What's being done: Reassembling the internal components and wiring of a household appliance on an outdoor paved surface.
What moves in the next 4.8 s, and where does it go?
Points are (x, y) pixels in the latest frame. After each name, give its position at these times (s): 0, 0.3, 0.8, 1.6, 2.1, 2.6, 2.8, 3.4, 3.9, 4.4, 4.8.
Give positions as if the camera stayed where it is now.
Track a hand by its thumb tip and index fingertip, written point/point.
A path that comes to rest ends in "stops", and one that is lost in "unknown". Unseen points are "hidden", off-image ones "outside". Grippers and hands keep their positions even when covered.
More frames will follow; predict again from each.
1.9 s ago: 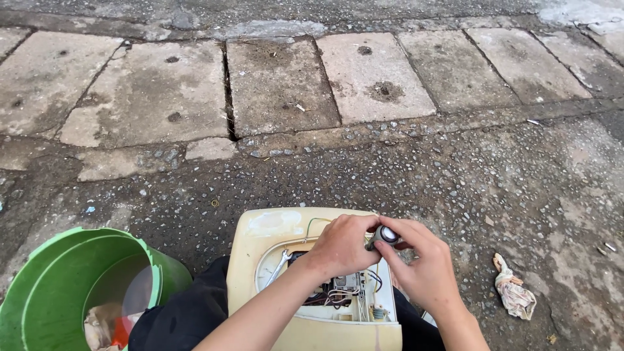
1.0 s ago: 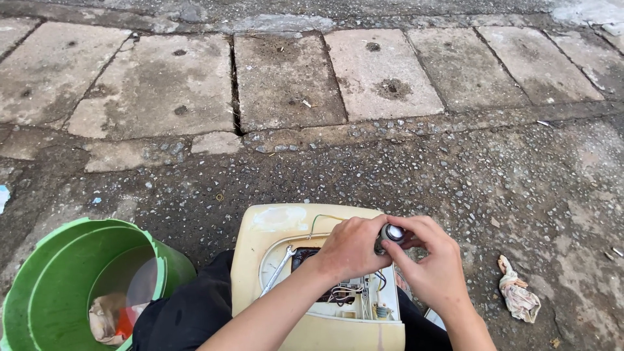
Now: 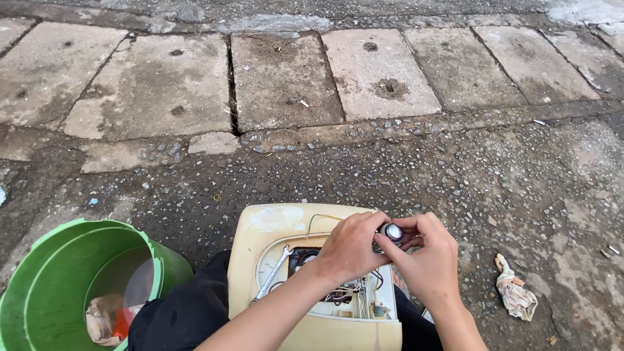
left hand: (391, 251)/(385, 235) (382, 249)/(394, 211) (388, 253)/(383, 239) (382, 242)/(393, 213) (382, 240)/(380, 229) (376, 235)/(377, 228) (384, 244)/(383, 224) (390, 247)/(385, 228) (386, 249)/(385, 231) (378, 248)/(385, 244) (386, 254)/(374, 244)
right hand: (379, 237)/(391, 224) (383, 240)/(385, 220) (382, 235)/(388, 225) (385, 237)/(380, 223) (388, 238)/(380, 216) (382, 238)/(379, 214) (381, 234)/(386, 214) (379, 238)/(392, 222) (380, 242)/(386, 225) (380, 246)/(379, 222) (377, 238)/(396, 238)

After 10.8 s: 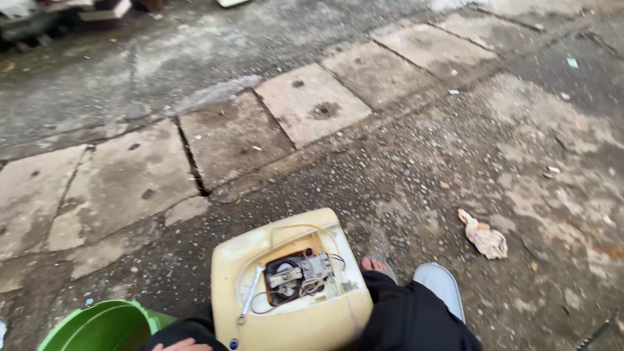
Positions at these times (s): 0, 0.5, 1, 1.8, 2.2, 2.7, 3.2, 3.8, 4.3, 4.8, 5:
grey and blue screwdriver: hidden hidden (258, 308) (272, 268) (273, 265) stops

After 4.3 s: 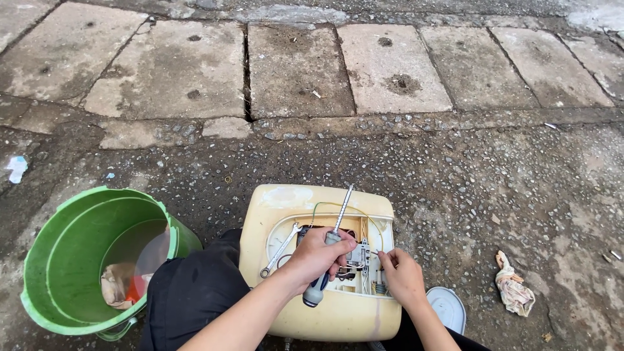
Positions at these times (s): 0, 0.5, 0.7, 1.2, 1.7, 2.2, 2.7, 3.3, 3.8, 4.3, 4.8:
grey and blue screwdriver: (331, 242) (333, 243) (332, 243) (332, 243) (334, 242) (362, 249) (363, 245) (360, 231) (341, 229) (333, 237) (336, 238)
small metal screw: hidden hidden hidden hidden hidden hidden hidden hidden (404, 215) (399, 224) (400, 227)
left hand: (353, 243)/(351, 243) (354, 247)/(351, 247) (354, 244)/(351, 245) (354, 244)/(352, 244) (355, 243)/(352, 245) (370, 254)/(369, 254) (370, 250)/(366, 250) (386, 233)/(381, 237) (355, 225)/(377, 218) (351, 236)/(372, 226) (353, 238)/(374, 229)
right hand: (381, 253)/(386, 268) (378, 253)/(377, 263) (380, 252)/(382, 265) (379, 254)/(381, 266) (378, 256)/(380, 265) (372, 253)/(372, 256) (378, 254)/(380, 246) (392, 241)/(382, 230) (406, 224)/(409, 214) (402, 230)/(405, 217) (403, 233)/(405, 218)

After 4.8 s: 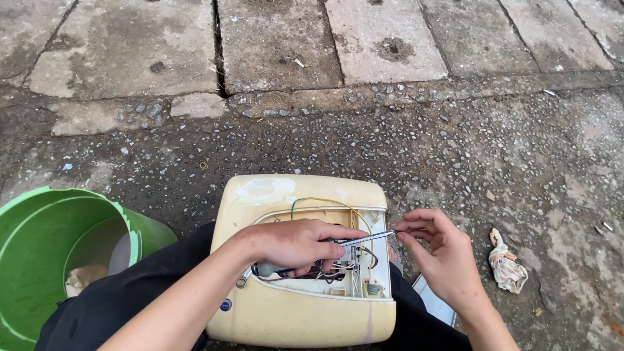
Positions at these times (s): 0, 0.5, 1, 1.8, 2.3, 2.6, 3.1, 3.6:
grey and blue screwdriver: (322, 251) (313, 256) (312, 257) (335, 262) (349, 250) (372, 220) (351, 235) (332, 222)
small metal screw: (398, 231) (391, 236) (386, 238) (393, 217) hidden hidden hidden hidden
left hand: (342, 252)/(367, 235) (338, 252)/(360, 240) (334, 253)/(359, 241) (356, 252)/(354, 246) (343, 237)/(375, 242) (358, 254)/(380, 207) (375, 244)/(379, 227) (339, 222)/(345, 223)
right hand: (401, 238)/(403, 219) (394, 242)/(390, 220) (387, 248)/(382, 218) (363, 244)/(357, 234) (377, 236)/(377, 223) (388, 230)/(387, 219) (383, 236)/(386, 236) (389, 245)/(398, 252)

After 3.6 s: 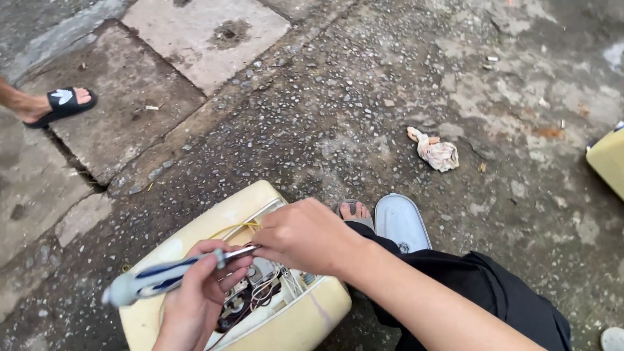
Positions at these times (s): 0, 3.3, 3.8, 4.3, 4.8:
right hand: (256, 250)/(270, 247) (317, 279)/(313, 293) (309, 271)/(298, 274) (287, 238)/(282, 245) (287, 214)/(289, 210)

